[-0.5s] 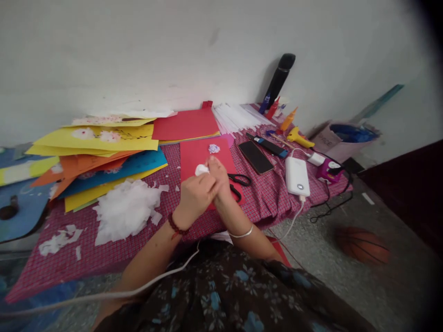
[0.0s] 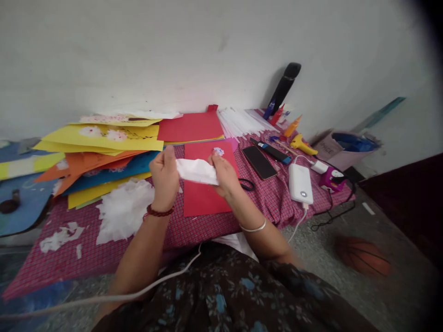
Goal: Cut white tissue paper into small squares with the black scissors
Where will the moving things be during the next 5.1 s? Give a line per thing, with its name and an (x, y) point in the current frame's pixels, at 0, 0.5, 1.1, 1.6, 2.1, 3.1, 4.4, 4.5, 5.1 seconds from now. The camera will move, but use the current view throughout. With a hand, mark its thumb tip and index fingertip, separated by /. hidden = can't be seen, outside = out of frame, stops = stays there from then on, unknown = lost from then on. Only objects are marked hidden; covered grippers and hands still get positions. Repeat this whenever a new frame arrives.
white tissue paper: (197, 172) (207, 164) (182, 168) (190, 170) (193, 173) (192, 179) (199, 166) (201, 167) (216, 148)
left hand: (176, 148)/(175, 170) (201, 169)/(201, 161) (175, 153)/(173, 156) (178, 158)/(174, 161) (192, 163)/(191, 168) (197, 167)/(195, 171) (197, 167)/(196, 167) (199, 172)/(198, 171) (163, 161)/(161, 158)
right hand: (210, 147)/(209, 167) (206, 135)/(201, 154) (203, 152)/(201, 160) (200, 162)/(198, 161) (203, 169)/(193, 165) (193, 162)/(195, 172) (204, 153)/(204, 154) (204, 156)/(208, 156) (225, 144)/(225, 142)

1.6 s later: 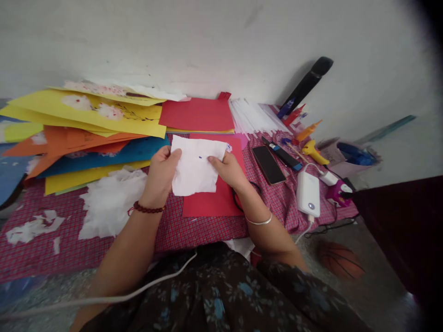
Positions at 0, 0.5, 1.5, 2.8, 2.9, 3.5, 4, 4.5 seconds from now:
white tissue paper: (196, 166) (199, 170) (198, 177) (206, 162) (209, 164) (227, 144) (247, 141) (230, 159)
thin white tissue sheet: hidden hidden hidden hidden hidden (179, 169) (177, 125) (178, 130)
left hand: (183, 150)/(179, 152) (200, 159)/(198, 164) (205, 164)/(202, 169) (205, 164)/(204, 163) (207, 170)/(206, 168) (170, 156)/(166, 150) (174, 111)/(178, 106) (220, 145)/(220, 149)
right hand: (208, 158)/(206, 157) (209, 166)/(199, 160) (202, 159)/(202, 169) (215, 149)/(214, 149) (214, 152)/(217, 152) (238, 141)/(238, 139) (261, 137)/(259, 134) (231, 146)/(226, 146)

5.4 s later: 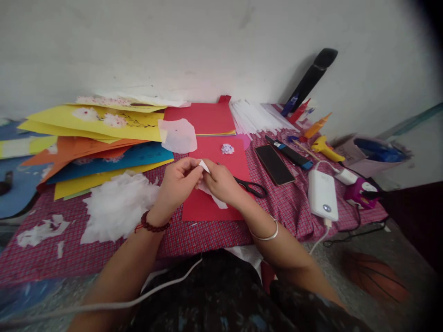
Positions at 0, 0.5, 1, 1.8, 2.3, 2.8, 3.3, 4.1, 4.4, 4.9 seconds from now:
white tissue paper: (208, 181) (203, 184) (199, 169) (200, 181) (202, 180) (200, 182) (197, 187) stops
left hand: (203, 169)/(203, 170) (186, 157)/(183, 159) (185, 161)/(179, 165) (200, 169)/(202, 166) (206, 172)/(202, 172) (201, 171)/(197, 175) (201, 173)/(199, 178) (200, 166)/(196, 172) (203, 173)/(199, 174) (204, 172)/(202, 174)
right hand: (204, 172)/(195, 173) (196, 174)/(193, 175) (210, 167)/(216, 169) (203, 177)/(196, 164) (200, 166)/(208, 161) (200, 174)/(203, 168) (199, 171)/(200, 170) (201, 172)/(203, 172) stops

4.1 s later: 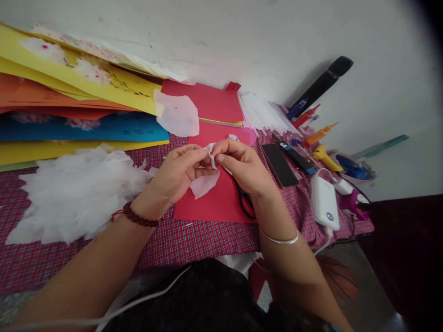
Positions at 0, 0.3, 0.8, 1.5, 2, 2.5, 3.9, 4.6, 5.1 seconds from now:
white tissue paper: (206, 175) (206, 176) (207, 177) (206, 174) (206, 175) (202, 174) (205, 166) (205, 154) (185, 219)
left hand: (212, 150)/(205, 157) (214, 159)/(208, 161) (216, 158)/(212, 161) (216, 158)/(208, 161) (214, 160)/(208, 162) (214, 160)/(204, 164) (213, 148)/(208, 154) (206, 148)/(206, 161) (176, 224)/(168, 248)
right hand: (214, 157)/(215, 158) (212, 161)/(214, 162) (212, 161)/(215, 161) (210, 161)/(216, 161) (213, 161)/(216, 161) (209, 162)/(213, 160) (206, 157)/(216, 160) (205, 153)/(219, 158) (203, 227)/(212, 224)

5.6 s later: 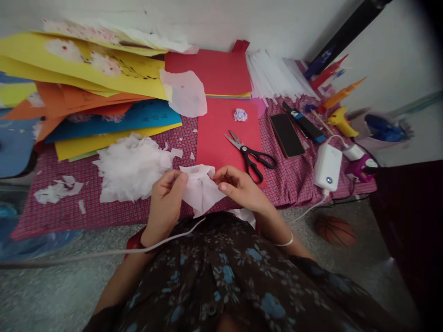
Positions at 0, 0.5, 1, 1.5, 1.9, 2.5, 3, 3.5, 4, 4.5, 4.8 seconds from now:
white tissue paper: (200, 188) (200, 175) (207, 165) (212, 172) (209, 175) (215, 196) (216, 192) (219, 201) (215, 193) (220, 193) (220, 186)
left hand: (186, 175)/(186, 186) (207, 188)/(193, 178) (201, 183)/(194, 185) (200, 182)/(197, 187) (209, 191)/(207, 192) (206, 185)/(198, 195) (206, 195)/(192, 213) (206, 210)/(199, 221) (202, 179)/(196, 198) (205, 186)/(208, 196) (199, 184)/(191, 168)
right hand: (213, 187)/(215, 182) (210, 186)/(197, 144) (213, 162)/(217, 166) (224, 162)/(226, 161) (215, 180)/(221, 179) (216, 204)/(217, 192) (231, 185)/(235, 190) (218, 186)/(223, 189) (229, 178)/(238, 187) (232, 171)/(239, 175) (238, 170)/(243, 173)

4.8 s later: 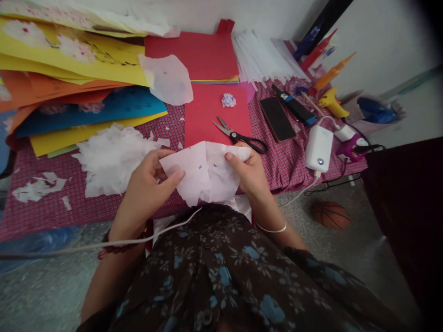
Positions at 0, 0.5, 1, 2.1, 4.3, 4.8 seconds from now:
white tissue paper: (208, 172) (214, 173) (216, 171) (216, 178) (239, 156) (239, 152)
left hand: (185, 171)/(177, 155) (209, 161)/(209, 166) (205, 175)/(200, 177) (202, 177)/(211, 166) unknown
right hand: (224, 153)/(231, 158) (230, 157)/(232, 161) (231, 155)/(233, 161) (214, 163)/(218, 166) (254, 140)/(251, 142) (252, 141)/(248, 144)

